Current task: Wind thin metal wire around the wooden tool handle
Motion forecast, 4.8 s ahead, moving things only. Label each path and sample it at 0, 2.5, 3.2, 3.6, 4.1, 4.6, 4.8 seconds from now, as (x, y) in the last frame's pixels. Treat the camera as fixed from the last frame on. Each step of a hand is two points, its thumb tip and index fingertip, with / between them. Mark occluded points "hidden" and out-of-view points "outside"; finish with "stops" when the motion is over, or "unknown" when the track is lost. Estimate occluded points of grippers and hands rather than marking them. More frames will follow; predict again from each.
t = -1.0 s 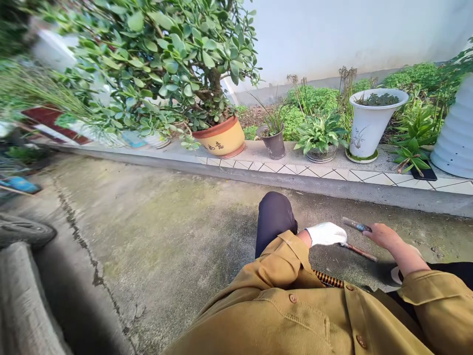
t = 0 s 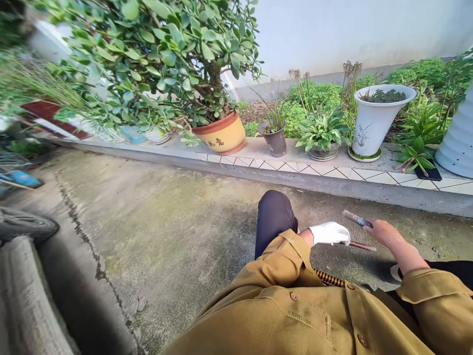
wooden-handled hand tool: (370, 226) (377, 225) (365, 243) (374, 223) (367, 238) (386, 212) (379, 217)
reddish stick with coiled wire: (355, 245) hidden (330, 228) stops
right hand: (365, 226)/(366, 228) (374, 227)/(371, 231) (362, 247)/(364, 249) (370, 224)/(366, 228) (361, 243)/(362, 244) (384, 212)/(383, 220) (373, 214)/(372, 220)

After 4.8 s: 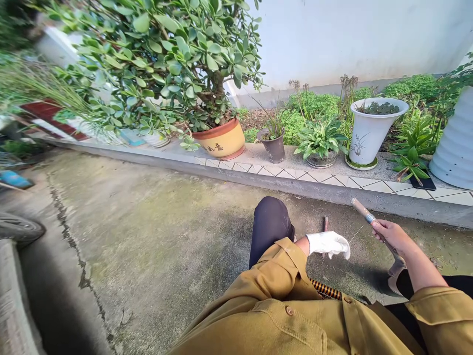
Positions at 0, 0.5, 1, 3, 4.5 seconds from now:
wooden-handled hand tool: (377, 226) (363, 266) (375, 227) (375, 226) (361, 262)
reddish stick with coiled wire: (325, 238) (327, 236) (326, 236) (321, 236) (314, 236)
thin metal wire: (357, 233) (346, 250) (358, 234) hidden (346, 249)
left hand: (350, 250)/(348, 258) (342, 241)/(340, 246) (351, 248)/(350, 255) (347, 251)/(348, 256) (342, 241)/(340, 246)
right hand: (370, 223)/(370, 228) (364, 277)/(363, 276) (370, 228)/(370, 230) (369, 228)/(370, 232) (358, 270)/(360, 271)

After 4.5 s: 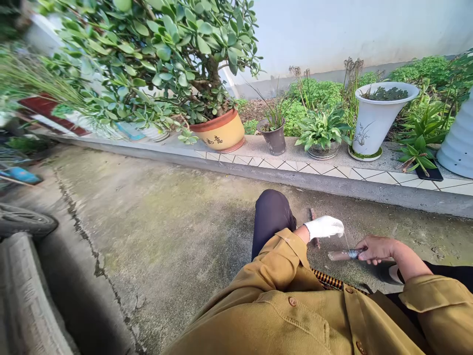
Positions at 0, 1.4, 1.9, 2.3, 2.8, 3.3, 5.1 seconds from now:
wooden-handled hand tool: (361, 253) (375, 219) (368, 232) (360, 255) (380, 216) (362, 257) (363, 233)
reddish stick with coiled wire: (315, 228) (309, 229) (306, 232) (311, 238) (309, 236) (310, 236) hidden
thin metal wire: (347, 241) (357, 221) (358, 225) (358, 227) (359, 229) (348, 241) hidden
left hand: (343, 233)/(341, 238) (348, 228)/(347, 236) (347, 244)/(347, 248) (342, 229)/(341, 233) (351, 241)/(349, 248) (341, 229)/(341, 234) unknown
right hand: (358, 261)/(361, 261) (371, 222)/(369, 227) (360, 228)/(363, 227) (356, 244)/(353, 241) (373, 217)/(375, 221) (357, 264)/(365, 264) (358, 237)/(359, 237)

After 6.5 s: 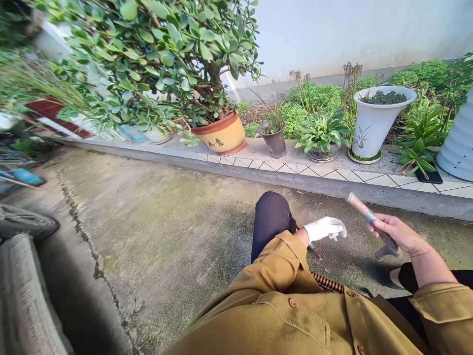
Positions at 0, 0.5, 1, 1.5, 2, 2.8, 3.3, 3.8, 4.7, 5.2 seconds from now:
wooden-handled hand tool: (376, 223) (366, 236) (379, 219) (367, 239) (382, 221) (361, 258) (376, 223) (368, 230) (358, 256) (366, 228)
thin metal wire: (357, 222) (357, 221) (358, 220) (358, 221) (359, 223) hidden hidden hidden (346, 242) hidden
left hand: (345, 230)/(345, 237) (344, 241)/(344, 243) (346, 234)/(346, 241) (343, 242)/(342, 244) (348, 236)/(348, 243) (346, 238)/(346, 241) (348, 244)/(346, 249) unknown
right hand: (371, 224)/(371, 231) (360, 241)/(362, 242) (374, 216)/(373, 222) (361, 245)/(363, 245) (377, 218)/(377, 226) (359, 263)/(361, 266) (369, 223)/(372, 228) (361, 233)/(363, 240) (353, 264)/(356, 265) (358, 229)/(362, 233)

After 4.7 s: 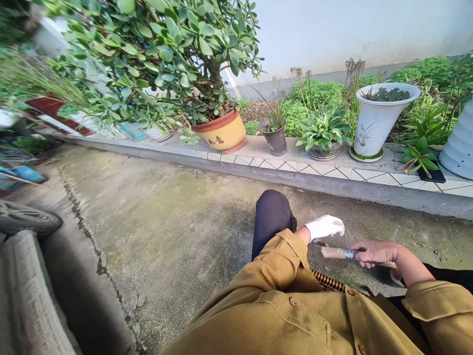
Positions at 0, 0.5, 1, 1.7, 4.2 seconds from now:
wooden-handled hand tool: (358, 254) (367, 227) (373, 229) (358, 257) (368, 230)
reddish stick with coiled wire: (316, 242) (311, 245) (319, 250) (326, 261) (317, 245)
left hand: (343, 231)/(343, 236) (350, 242)/(350, 248) (349, 230)/(349, 236) (343, 234)/(343, 237) (344, 229)/(345, 233)
right hand: (354, 263)/(357, 264) (359, 227)/(363, 231) (368, 233)/(365, 237) (353, 265)/(358, 267) (365, 234)/(366, 241)

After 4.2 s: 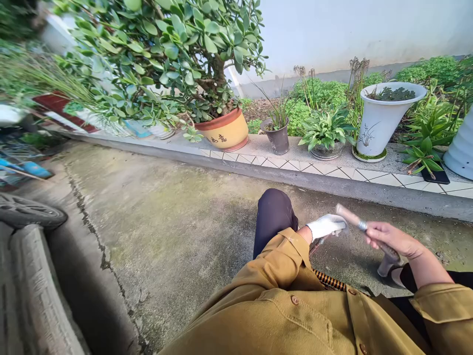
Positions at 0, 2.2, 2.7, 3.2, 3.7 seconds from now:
wooden-handled hand tool: (370, 230) (377, 226) (366, 252) (377, 225) (366, 248)
reddish stick with coiled wire: (318, 244) hidden (344, 269) (345, 265) (346, 263)
right hand: (367, 234)/(367, 241) (368, 226)/(374, 232) (364, 255)/(363, 260) (368, 224)/(375, 231) (362, 250)/(366, 257)

